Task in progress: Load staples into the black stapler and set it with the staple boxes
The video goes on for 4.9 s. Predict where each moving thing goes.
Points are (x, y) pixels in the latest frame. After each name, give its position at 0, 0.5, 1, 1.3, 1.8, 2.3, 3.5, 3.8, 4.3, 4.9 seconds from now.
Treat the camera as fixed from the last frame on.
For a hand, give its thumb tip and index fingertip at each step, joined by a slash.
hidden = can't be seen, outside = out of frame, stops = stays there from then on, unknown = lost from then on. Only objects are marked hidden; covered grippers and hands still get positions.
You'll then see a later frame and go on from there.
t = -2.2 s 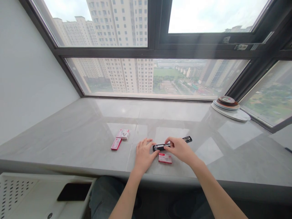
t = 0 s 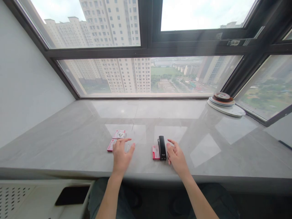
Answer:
black stapler: (162, 148) (162, 147) (163, 148) (163, 148) (162, 148) (163, 148) (162, 148) (167, 146) (216, 138) (217, 139)
pink staple box: (111, 145) (133, 152) (158, 153) (157, 153) (157, 153) hidden hidden hidden hidden hidden
pink staple box: (116, 134) (116, 134) (116, 134) (119, 140) (124, 152) (157, 151) (157, 152) (163, 150) (213, 143) (211, 142)
small white patterned box: (122, 134) (122, 134) (122, 134) (122, 134) (122, 134) (122, 134) (155, 141) (159, 139) (206, 132) (204, 133)
left hand: (133, 146)/(130, 139) (135, 158)/(134, 146) (162, 163)/(162, 148) (131, 135)/(134, 128) (126, 156)/(126, 146) (161, 162)/(158, 145) (154, 138)/(154, 140) (160, 138)/(159, 139) (207, 131)/(201, 131) (168, 143)/(169, 138)
right hand: (169, 144)/(167, 140) (166, 147)/(164, 144) (166, 147)/(164, 148) (167, 147)/(165, 145) (164, 148)/(164, 146) (164, 148)/(164, 149) (159, 162)/(158, 150) (167, 160)/(165, 149) (213, 150)/(211, 146) (189, 149)/(186, 139)

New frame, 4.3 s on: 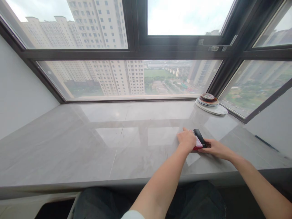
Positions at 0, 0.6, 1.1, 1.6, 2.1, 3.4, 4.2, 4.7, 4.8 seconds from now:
left hand: (192, 131)/(187, 131) (155, 146)/(157, 141) (145, 153)/(142, 141) (144, 153)/(140, 141) stops
right hand: (197, 149)/(196, 146) (175, 151)/(172, 140) (150, 153)/(155, 140) unknown

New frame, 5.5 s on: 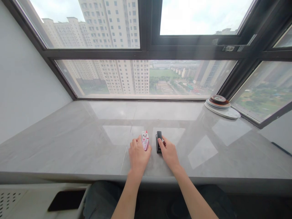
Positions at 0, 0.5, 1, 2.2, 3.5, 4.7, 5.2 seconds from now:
black stapler: (159, 142) (166, 146) (164, 145) (155, 143) (163, 144) stops
pink staple box: hidden (142, 147) (142, 147) (142, 147) (142, 147) (150, 158) (157, 157)
pink staple box: (145, 144) (124, 134) (116, 148) stops
left hand: (149, 145)/(142, 137) (128, 133)/(124, 132) (123, 147)/(120, 144) (153, 162)/(153, 148) (151, 163)/(151, 151) (146, 163)/(147, 156) (150, 154)/(151, 159)
right hand: (161, 139)/(159, 139) (168, 143)/(167, 140) (163, 145)/(165, 140) (158, 136)/(157, 136) (163, 147)/(163, 150) (155, 157)/(154, 160) (165, 155)/(169, 161)

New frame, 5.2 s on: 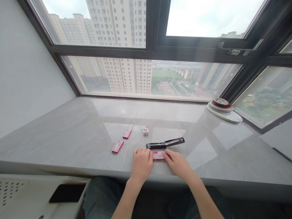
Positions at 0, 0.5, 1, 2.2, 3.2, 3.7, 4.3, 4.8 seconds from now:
black stapler: (165, 144) (162, 143) (155, 144) (164, 146) (124, 139) stops
pink staple box: (158, 155) (160, 156) (160, 158) hidden hidden (118, 143) stops
small white patterned box: (146, 130) (146, 130) (146, 130) (145, 130) (119, 134) stops
left hand: (151, 152)/(152, 157) (155, 151)/(155, 148) (162, 160)/(161, 154) (149, 137)/(146, 128) (118, 138)/(122, 132) (113, 137)/(115, 130) (155, 152)/(154, 140) (155, 153)/(155, 141)
right hand: (166, 154)/(169, 160) (169, 139)/(169, 137) (153, 144)/(156, 141) (162, 140)/(162, 141) (124, 140)/(123, 137) (156, 142)/(156, 136) (163, 155)/(164, 143) (164, 155)/(164, 143)

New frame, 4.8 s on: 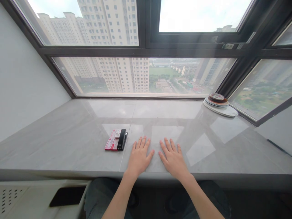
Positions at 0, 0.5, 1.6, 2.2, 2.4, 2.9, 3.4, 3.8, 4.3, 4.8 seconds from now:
black stapler: (122, 139) (122, 139) (122, 139) (133, 136) (150, 138) (159, 137) (161, 138) stops
pink staple box: (115, 144) (115, 144) (115, 144) (115, 144) (115, 144) (115, 144) (117, 145) (156, 154) (157, 152) (161, 152)
silver strip of staples: hidden hidden hidden hidden hidden hidden hidden hidden (156, 150) (165, 149)
left hand: (153, 151)/(152, 140) (152, 152)/(152, 141) (153, 153)/(152, 142) (148, 157)/(151, 154) (148, 152)/(149, 148) (151, 151)/(150, 140) (125, 153)/(122, 144) (154, 159)/(157, 148) (154, 157)/(155, 145) (153, 157)/(153, 144)
right hand: (161, 153)/(161, 141) (161, 153)/(161, 141) (161, 147)/(161, 141) (131, 137)/(132, 131) (150, 138)/(147, 132) (171, 129)/(168, 126) (183, 151)/(181, 147) (161, 150)/(162, 156) (162, 151)/(161, 152) (169, 149)/(167, 147)

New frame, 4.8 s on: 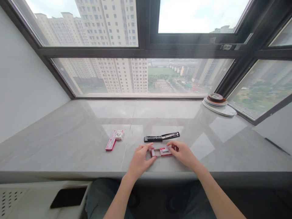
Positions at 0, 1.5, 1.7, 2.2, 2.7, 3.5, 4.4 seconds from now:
black stapler: (162, 137) (163, 143) (162, 143) (163, 142) (162, 143) (166, 140) (161, 147)
silver strip of staples: (166, 148) (153, 145) (153, 146) hidden hidden hidden hidden
left hand: (155, 156)/(154, 144) (152, 151)/(151, 146) (152, 150)/(151, 146) (152, 150)/(151, 146) (152, 150)/(151, 146) (157, 160)/(172, 156) (120, 143)/(112, 139)
right hand: (170, 148)/(167, 147) (154, 146)/(153, 146) (156, 147)/(153, 144) (156, 150)/(155, 148) (174, 138)/(171, 135) (164, 139)/(166, 138) (169, 146)/(166, 141)

